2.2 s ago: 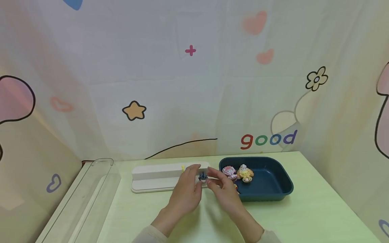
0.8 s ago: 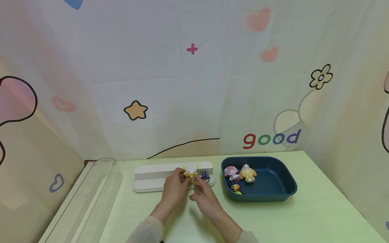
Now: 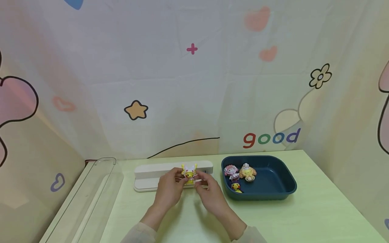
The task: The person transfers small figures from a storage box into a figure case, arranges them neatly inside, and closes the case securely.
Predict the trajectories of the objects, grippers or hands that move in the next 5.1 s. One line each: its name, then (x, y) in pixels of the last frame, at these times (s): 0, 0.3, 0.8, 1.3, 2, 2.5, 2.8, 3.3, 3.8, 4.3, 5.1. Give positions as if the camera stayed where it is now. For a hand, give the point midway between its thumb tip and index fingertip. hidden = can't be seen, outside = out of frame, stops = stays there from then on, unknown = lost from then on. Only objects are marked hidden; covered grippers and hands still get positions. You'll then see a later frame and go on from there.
yellow Pikachu figure with white hat: (189, 174) (190, 173) (207, 169) (222, 164) (241, 170) (249, 176) (252, 183) stops
left hand: (189, 172) (191, 171) (206, 165) (220, 162) (238, 166) (246, 172) (248, 178) (249, 184) (247, 181) (247, 175) (227, 166)
right hand: (197, 173) (198, 171) (214, 161) (228, 156) (244, 161) (252, 168) (254, 174) (255, 179) (254, 180) (254, 177) (238, 168)

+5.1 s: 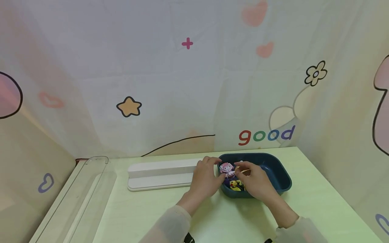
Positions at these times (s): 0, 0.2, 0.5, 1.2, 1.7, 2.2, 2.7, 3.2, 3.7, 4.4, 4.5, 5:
small dark blue figure: (201, 175) (201, 175) (201, 175) (200, 175) (200, 174) (199, 170) (201, 168) (206, 166) (212, 168) (218, 170) (219, 170) (223, 169)
left hand: (223, 164) (215, 164) (203, 167) (201, 171) (202, 172) (202, 167) (204, 165) (208, 163) (210, 163) (217, 165) (218, 165) (221, 164)
right hand: (234, 165) (226, 165) (212, 168) (202, 173) (202, 174) (203, 169) (206, 167) (207, 163) (212, 164) (221, 163) (221, 164) (225, 164)

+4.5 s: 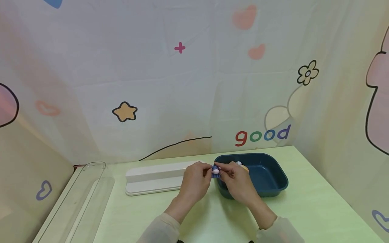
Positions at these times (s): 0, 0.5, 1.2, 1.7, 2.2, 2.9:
small dark blue figure: (216, 171) (219, 170) (235, 168) (246, 169) (255, 172) (251, 178)
left hand: (214, 166) (217, 165) (232, 164) (240, 169) (251, 174) (245, 169)
right hand: (217, 165) (221, 165) (237, 162) (246, 164) (255, 166) (255, 169)

